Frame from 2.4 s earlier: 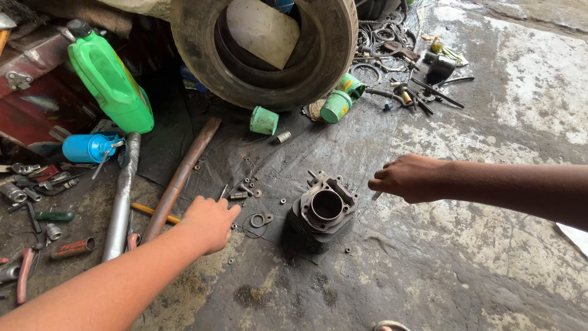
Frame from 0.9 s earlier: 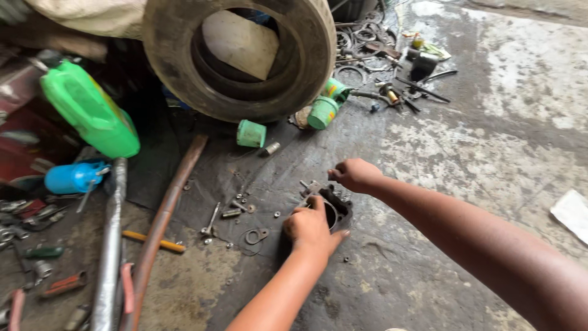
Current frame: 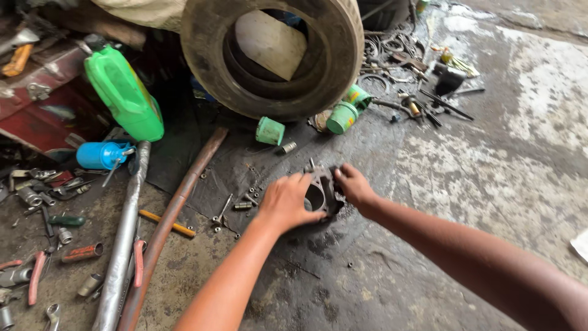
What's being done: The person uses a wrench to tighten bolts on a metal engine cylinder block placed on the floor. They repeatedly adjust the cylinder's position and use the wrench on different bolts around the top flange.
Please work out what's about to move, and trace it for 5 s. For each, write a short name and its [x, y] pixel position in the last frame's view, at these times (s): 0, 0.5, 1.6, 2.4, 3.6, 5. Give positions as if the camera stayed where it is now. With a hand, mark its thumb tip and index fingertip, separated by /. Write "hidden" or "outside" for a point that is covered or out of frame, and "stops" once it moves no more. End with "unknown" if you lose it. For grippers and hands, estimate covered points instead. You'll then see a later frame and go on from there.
finned metal engine cylinder block: [313, 198] [306, 203] [304, 198] stops
flat metal scraper blade: [335, 176] [332, 174] [368, 197] [333, 183] [369, 177] [369, 177]
left hand: [323, 215]/[310, 178] [317, 213]/[304, 179] [317, 209]/[303, 179] [314, 211]/[299, 175] [217, 224]/[202, 216] outside
right hand: [335, 171]/[333, 177] [332, 174]/[338, 176] [376, 196]/[371, 199] [335, 179]/[333, 178] [366, 163]/[370, 167] unknown

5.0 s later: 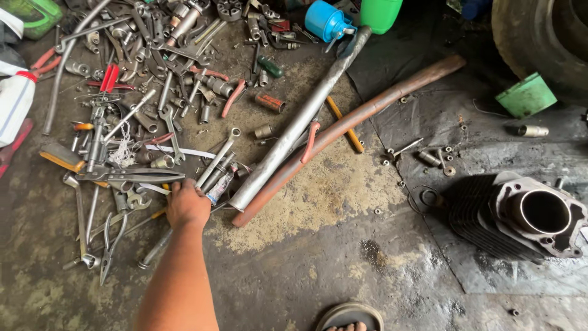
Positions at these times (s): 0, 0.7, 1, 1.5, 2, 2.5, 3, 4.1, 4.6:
finned metal engine cylinder block: [519, 217] [519, 217] [519, 217] [519, 217] [519, 217] [548, 236] [533, 213] [532, 200] [540, 189]
silver double open-ended wrench: [124, 200] [132, 220] [136, 229] [127, 197] [484, 63] outside outside outside outside
left hand: [199, 190]/[194, 186] [142, 222]/[130, 224] [151, 228]/[136, 229] [139, 204]/[136, 220] [487, 85]/[489, 101] outside outside/[583, 185] outside [581, 188]/outside

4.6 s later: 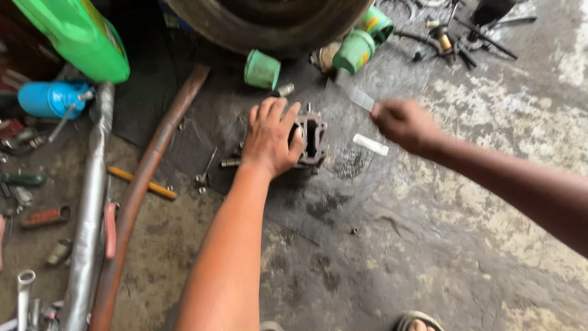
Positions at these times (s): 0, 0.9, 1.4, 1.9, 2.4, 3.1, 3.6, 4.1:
silver double open-ended wrench: [367, 102] [360, 123] [357, 133] [356, 98] [353, 140] [359, 139] [351, 134] [365, 110]
right hand: [368, 117]/[374, 131] [359, 128]/[365, 147] [359, 139]/[369, 151] [359, 112]/[368, 131] [353, 142]/[366, 149] [366, 121]/[372, 141] [353, 139]/[361, 153] [365, 122]/[369, 145]

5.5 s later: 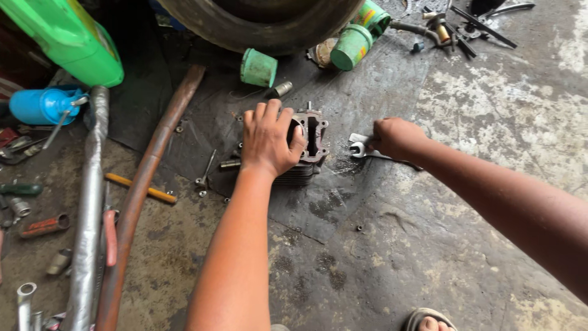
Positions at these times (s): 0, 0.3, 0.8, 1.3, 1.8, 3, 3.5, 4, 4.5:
flat metal scraper blade: [363, 140] [366, 142] [368, 142] [330, 124] [325, 133] [378, 124] stops
right hand: [369, 146]/[380, 139] [371, 147]/[380, 138] [374, 146]/[382, 135] [345, 124]/[336, 118] [335, 136]/[340, 137] [331, 136]/[320, 136] [327, 136]/[318, 133] [326, 145]/[323, 139] [328, 142]/[325, 137]

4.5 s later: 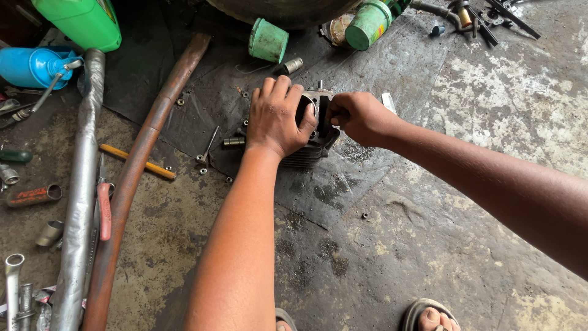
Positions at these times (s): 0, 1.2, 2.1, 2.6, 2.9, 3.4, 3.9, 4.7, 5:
right hand: [335, 121]/[332, 116] [337, 135]/[336, 127] [336, 134]/[338, 128] [335, 135]/[339, 132] [335, 136]/[336, 133] [337, 140]/[339, 135] [334, 138]/[336, 135] [336, 121]/[335, 124] [333, 112]/[333, 118]

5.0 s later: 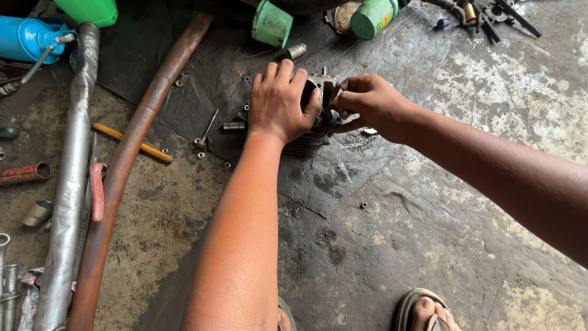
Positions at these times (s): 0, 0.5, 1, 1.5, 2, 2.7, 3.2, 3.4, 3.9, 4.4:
finned metal engine cylinder block: [303, 115] [304, 111] [299, 106] [294, 103] [295, 109] [289, 102] [285, 104] [285, 102] stops
silver double open-ended wrench: [377, 132] [377, 132] [377, 132] [394, 116] [415, 93] [386, 91] [366, 99] [364, 96] [361, 89] [373, 38]
small dark gasket scrap: [336, 99] [370, 71] [363, 138] stops
left hand: [317, 90]/[299, 79] [315, 88]/[300, 76] [320, 100]/[299, 70] [327, 89]/[289, 79] [327, 110]/[293, 62] [313, 100]/[285, 65] [309, 102]/[277, 71] [310, 101]/[279, 68] stops
right hand: [335, 95]/[334, 101] [377, 73]/[371, 76] [407, 107]/[408, 106] [385, 123]/[400, 116] [400, 110]/[413, 104] [371, 96]/[378, 113] [354, 100]/[360, 111] [360, 86]/[366, 103] [356, 84]/[368, 98] [360, 65]/[366, 82]

